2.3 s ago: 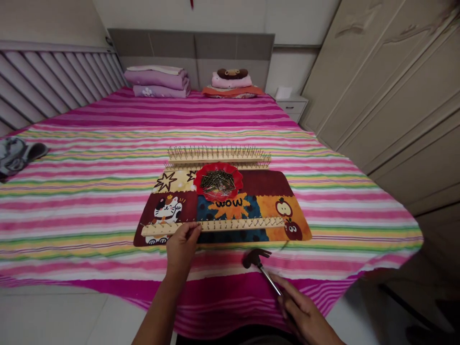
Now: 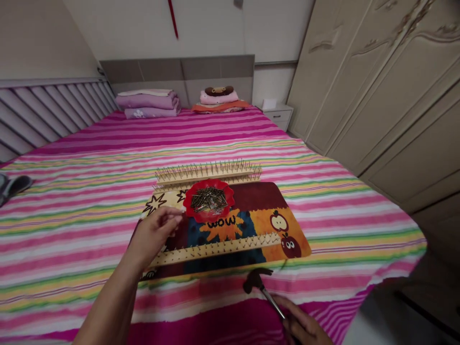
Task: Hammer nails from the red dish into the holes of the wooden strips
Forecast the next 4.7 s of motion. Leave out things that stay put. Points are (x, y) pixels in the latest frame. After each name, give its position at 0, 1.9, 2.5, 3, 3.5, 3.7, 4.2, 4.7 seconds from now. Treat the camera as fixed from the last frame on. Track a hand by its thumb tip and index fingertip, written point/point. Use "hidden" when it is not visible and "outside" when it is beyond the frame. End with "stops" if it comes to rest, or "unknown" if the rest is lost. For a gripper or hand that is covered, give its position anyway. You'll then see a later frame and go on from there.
claw hammer: (269, 297) (200, 266) hidden hidden (272, 298) (271, 299) (272, 301) (243, 294)
small metal nail: (183, 214) (184, 256) hidden hidden hidden hidden hidden hidden
small metal nail: hidden hidden hidden hidden (192, 205) (165, 247) (174, 254) (178, 255)
left hand: (182, 216)/(180, 214) (182, 260)/(186, 257) (173, 256)/(173, 250) (207, 210)/(209, 211) (193, 209)/(190, 207) (166, 246)/(163, 245) (174, 256)/(173, 253) (176, 259)/(177, 257)
right hand: (282, 314)/(267, 296) (214, 287)/(197, 261) unknown

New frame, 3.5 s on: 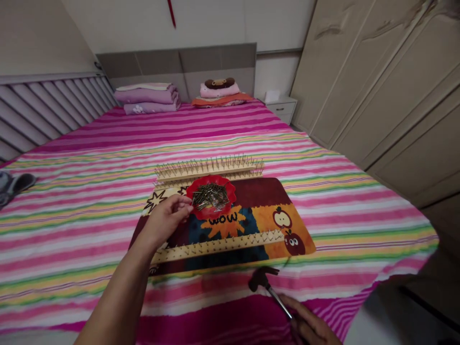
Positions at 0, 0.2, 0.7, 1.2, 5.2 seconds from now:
claw hammer: (275, 295) (274, 296) (275, 299) (245, 294) (275, 292)
small metal nail: (193, 203) (165, 246) (176, 253) (179, 253) hidden
left hand: (193, 207)/(190, 205) (166, 245)/(163, 244) (176, 254)/(175, 251) (178, 257)/(179, 254) (169, 241)/(165, 235)
right hand: (291, 314)/(277, 295) (289, 312)/(276, 293) (289, 316)/(278, 295) (261, 316)/(246, 286) (289, 308)/(277, 292)

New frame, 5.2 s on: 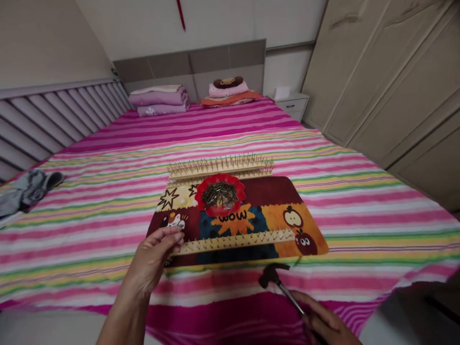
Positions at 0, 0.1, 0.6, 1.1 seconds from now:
small metal nail: (182, 233) (172, 251) (183, 247) (183, 250)
left hand: (183, 235)/(179, 230) (173, 250)/(170, 248) (181, 248)/(181, 247) (182, 253)/(183, 251)

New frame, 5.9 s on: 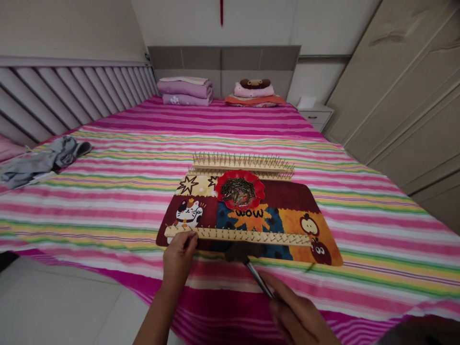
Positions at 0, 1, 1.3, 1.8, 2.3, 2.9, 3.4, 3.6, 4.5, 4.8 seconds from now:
claw hammer: (255, 274) hidden hidden hidden hidden (289, 296) (289, 298) (271, 297) (234, 273) (285, 298)
small metal nail: hidden hidden hidden hidden (202, 214) (182, 230) (188, 229) (189, 232) (188, 232) hidden
left hand: (196, 236)/(195, 235) (200, 232)/(198, 227) (235, 198)/(236, 201) (235, 195)/(235, 198) (201, 220)/(197, 211) (184, 231)/(179, 230) (189, 230)/(187, 230) (190, 234)/(189, 233) (188, 237)/(186, 233) (196, 224)/(194, 220)

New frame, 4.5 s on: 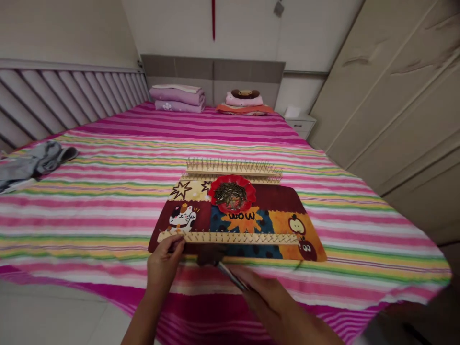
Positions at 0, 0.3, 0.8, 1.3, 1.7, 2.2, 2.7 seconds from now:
claw hammer: (228, 272) (277, 296) (281, 293) (284, 291) (283, 295) (264, 294) (227, 268)
small metal nail: hidden hidden hidden (231, 198) (164, 230) (174, 234) (175, 237)
left hand: (182, 241)/(180, 237) (190, 227)/(189, 223) (232, 201)/(235, 205) (230, 199)/(230, 200) (164, 228)/(159, 230) (175, 235)/(173, 235) (175, 240)/(176, 240)
right hand: (246, 292)/(230, 265) (292, 318)/(275, 295) unknown

